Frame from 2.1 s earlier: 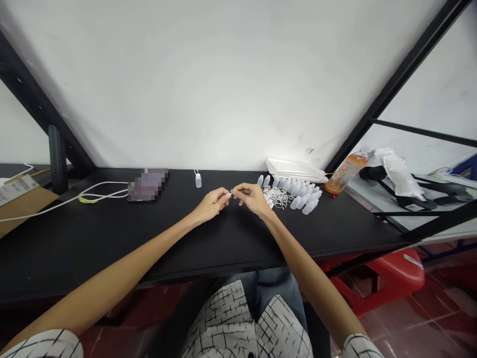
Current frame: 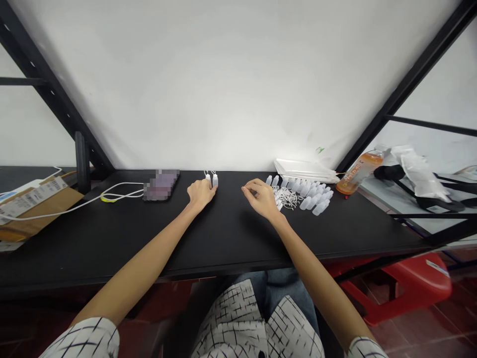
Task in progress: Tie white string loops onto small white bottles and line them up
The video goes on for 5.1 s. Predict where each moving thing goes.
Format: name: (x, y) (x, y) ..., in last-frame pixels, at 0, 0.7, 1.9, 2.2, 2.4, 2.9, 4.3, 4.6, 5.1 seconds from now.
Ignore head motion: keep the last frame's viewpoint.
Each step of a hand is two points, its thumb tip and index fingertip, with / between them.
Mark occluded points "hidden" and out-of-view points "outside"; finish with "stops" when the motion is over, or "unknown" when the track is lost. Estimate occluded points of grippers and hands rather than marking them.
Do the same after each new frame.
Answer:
small white bottle: (275, 182) hidden (235, 194) (234, 194) (234, 194) (236, 196) (240, 198) stops
white string loop: hidden hidden hidden hidden hidden hidden (273, 184) (251, 199) (249, 195)
left hand: (216, 186)/(211, 192) (224, 191)/(218, 200) (241, 195)/(237, 196) (239, 192)/(240, 192) (239, 193)/(241, 192) (241, 197)/(242, 195) (242, 198)/(245, 195) stops
right hand: (244, 187)/(243, 195) (276, 171)/(277, 166) (271, 175)/(270, 177) (283, 182)/(279, 182) (282, 185)/(281, 187) (275, 189)/(275, 191) (270, 177)/(269, 177) (249, 193)/(247, 193) (247, 193)/(247, 192)

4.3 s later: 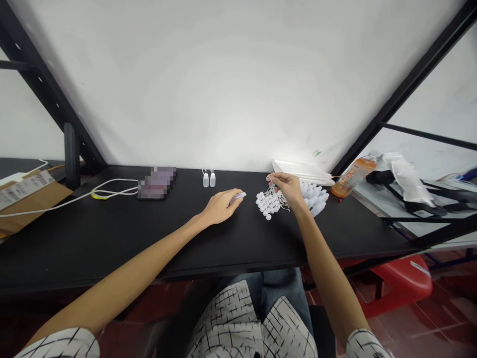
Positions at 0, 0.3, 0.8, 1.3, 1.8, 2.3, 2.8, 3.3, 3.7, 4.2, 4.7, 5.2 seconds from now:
white string loop: (271, 185) (250, 199) (247, 195) hidden hidden hidden hidden (248, 195) stops
right hand: (269, 178)/(268, 178) (248, 193)/(245, 193) (246, 193)/(245, 193) (249, 190)/(244, 196) (245, 199)/(242, 197) (243, 200)/(240, 198) (246, 200)/(247, 199) (248, 196)/(246, 194) (248, 196)/(247, 195) (249, 194)/(248, 190) (248, 194)/(246, 193) (247, 196)/(245, 195)

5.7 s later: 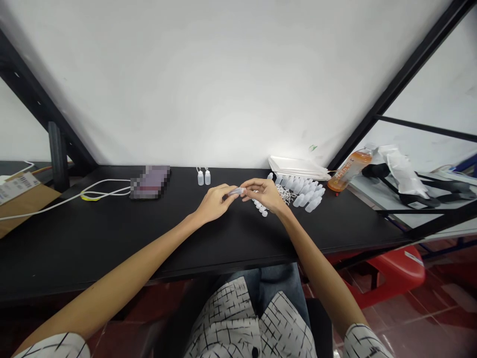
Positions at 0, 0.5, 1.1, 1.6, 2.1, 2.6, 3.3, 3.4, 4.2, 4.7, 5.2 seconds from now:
small white bottle: (236, 191) (236, 191) (238, 191) (238, 188) (237, 191) (233, 194) (227, 191) (226, 192) (227, 195) stops
white string loop: (243, 191) (243, 190) hidden hidden (243, 190) (240, 192) (238, 187) (235, 190) (239, 195) (216, 183) (222, 182)
white needle-tip cap: hidden hidden hidden hidden hidden hidden hidden hidden (249, 187) (244, 192) (235, 196)
left hand: (237, 193)/(241, 190) (237, 194)/(241, 187) (232, 192)/(242, 188) (238, 193)/(242, 184) (237, 193)/(243, 187) (237, 196)/(238, 194) (233, 192)/(226, 198) (237, 194)/(225, 199) (233, 192)/(232, 201) (232, 182)/(227, 202) (234, 184)/(226, 203)
right hand: (242, 192)/(242, 188) (242, 193)/(241, 191) (243, 192)/(244, 190) (244, 190)/(244, 187) (242, 193)/(239, 191) (240, 189)/(240, 194) (265, 179)/(262, 181) (261, 184)/(259, 185) (253, 182)/(254, 184) (246, 186)/(249, 189) (240, 191)/(241, 193)

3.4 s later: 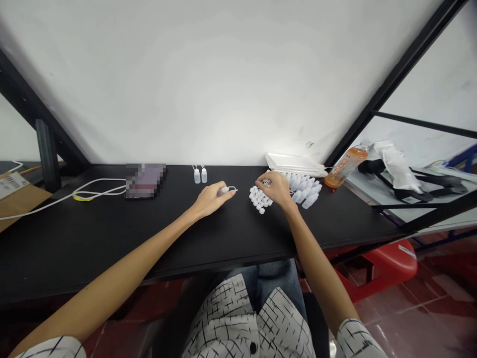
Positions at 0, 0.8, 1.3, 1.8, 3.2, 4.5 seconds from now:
white string loop: (233, 188) (236, 193) (213, 181) (219, 180) hidden (221, 183)
white needle-tip cap: hidden (246, 185) (241, 190) (232, 194) (224, 193) hidden
left hand: (234, 191)/(222, 197) (230, 190)/(229, 199) (229, 180)/(224, 200) (231, 182)/(223, 201) (223, 181)/(222, 202) (234, 181)/(225, 198)
right hand: (258, 181)/(257, 183) (251, 179)/(251, 181) (243, 184)/(246, 186) (237, 189)/(238, 190) (223, 190)/(227, 195) (225, 189)/(233, 200)

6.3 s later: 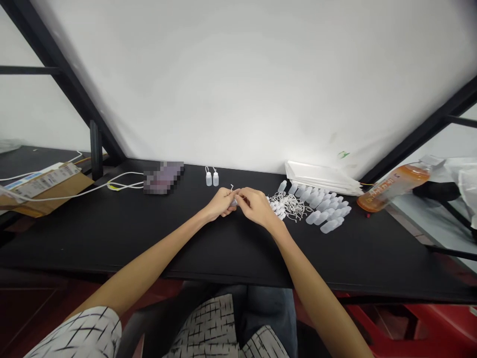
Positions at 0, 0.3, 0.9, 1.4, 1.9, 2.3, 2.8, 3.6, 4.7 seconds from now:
white string loop: (232, 187) (233, 188) (232, 188) (230, 186) (232, 188) (236, 187) (242, 186) (240, 187) (236, 190)
white needle-tip cap: hidden (238, 201) (236, 202) (234, 200) (235, 202) (237, 207) (238, 192) (238, 191) (234, 193)
left hand: (245, 188)/(235, 201) (242, 188)/(236, 203) (239, 189)/(236, 205) (237, 188)/(234, 203) (236, 188)/(230, 206) (235, 196)/(233, 206) (246, 193)/(243, 203) (246, 192)/(242, 203) (239, 195)/(237, 203)
right hand: (237, 196)/(236, 203) (238, 192)/(244, 207) (234, 197)/(242, 206) (232, 196)/(241, 207) (240, 188)/(245, 201) (235, 195)/(234, 196) (251, 184)/(248, 183) (243, 188)/(242, 189) (240, 191)/(237, 190)

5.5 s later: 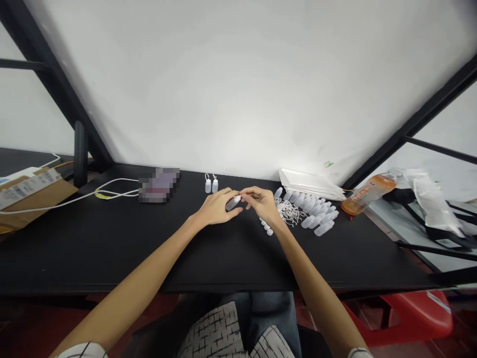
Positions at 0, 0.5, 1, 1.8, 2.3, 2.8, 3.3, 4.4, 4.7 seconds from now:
small white bottle: (233, 203) (226, 188) (222, 186) stops
white string loop: (241, 194) (229, 179) (223, 176) stops
white needle-tip cap: (238, 199) (228, 183) (224, 181) stops
small white bottle: (279, 192) (279, 192) (279, 192) (279, 192) (279, 192) (276, 193) (257, 196) (244, 209) (244, 209)
left hand: (241, 207)/(242, 198) (204, 169)/(207, 169) (202, 165)/(206, 170) (220, 173)/(220, 182) (251, 215)/(247, 222) (248, 213)/(244, 220) (245, 202)/(241, 190) (244, 212)/(247, 208) (245, 212)/(247, 208)
right hand: (242, 195)/(240, 195) (232, 180)/(228, 180) (227, 178)/(224, 179) (242, 180)/(240, 176) (279, 186)/(282, 185) (279, 190)/(278, 189) (261, 189)/(263, 192) (277, 198)/(274, 200) (279, 201)/(274, 202)

